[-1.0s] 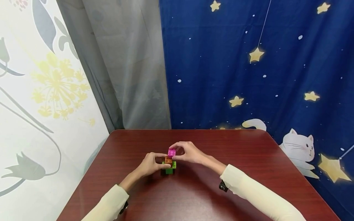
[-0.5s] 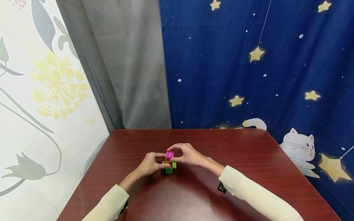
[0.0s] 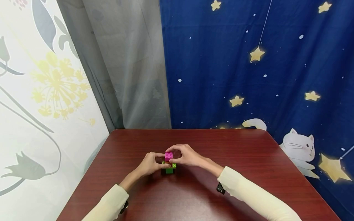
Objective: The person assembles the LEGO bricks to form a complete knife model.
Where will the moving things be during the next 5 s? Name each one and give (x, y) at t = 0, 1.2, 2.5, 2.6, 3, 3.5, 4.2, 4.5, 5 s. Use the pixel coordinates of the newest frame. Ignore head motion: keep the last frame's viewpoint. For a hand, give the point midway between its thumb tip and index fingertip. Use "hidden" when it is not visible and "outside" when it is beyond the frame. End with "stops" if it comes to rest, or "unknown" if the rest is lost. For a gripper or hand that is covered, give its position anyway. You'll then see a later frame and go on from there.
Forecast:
left hand: (167, 162) (167, 162) (166, 158) (167, 158) (167, 158) (167, 159) (169, 158) stops
right hand: (164, 158) (164, 158) (165, 155) (165, 155) (167, 158) (176, 155) (185, 148) stops

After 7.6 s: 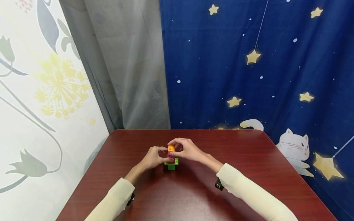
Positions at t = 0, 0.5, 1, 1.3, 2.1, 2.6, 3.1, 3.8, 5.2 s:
right hand: (166, 151) (166, 150) (166, 150) (166, 150) (166, 151) (166, 152) (166, 152) (167, 151) (171, 160)

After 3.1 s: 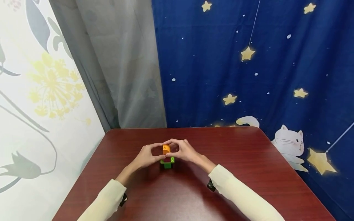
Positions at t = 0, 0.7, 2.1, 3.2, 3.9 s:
pink square LEGO brick: (167, 155) (167, 155) (167, 156) (175, 151) (184, 145)
orange curved LEGO brick: (166, 149) (166, 148) (167, 149) (175, 144) (184, 140)
green and brown LEGO knife base with lime crossguard: (168, 163) (168, 163) (168, 163) (175, 161) (183, 157)
left hand: (163, 151) (162, 149) (161, 158) (167, 157) (176, 156)
right hand: (161, 150) (162, 149) (166, 158) (174, 159) (184, 156)

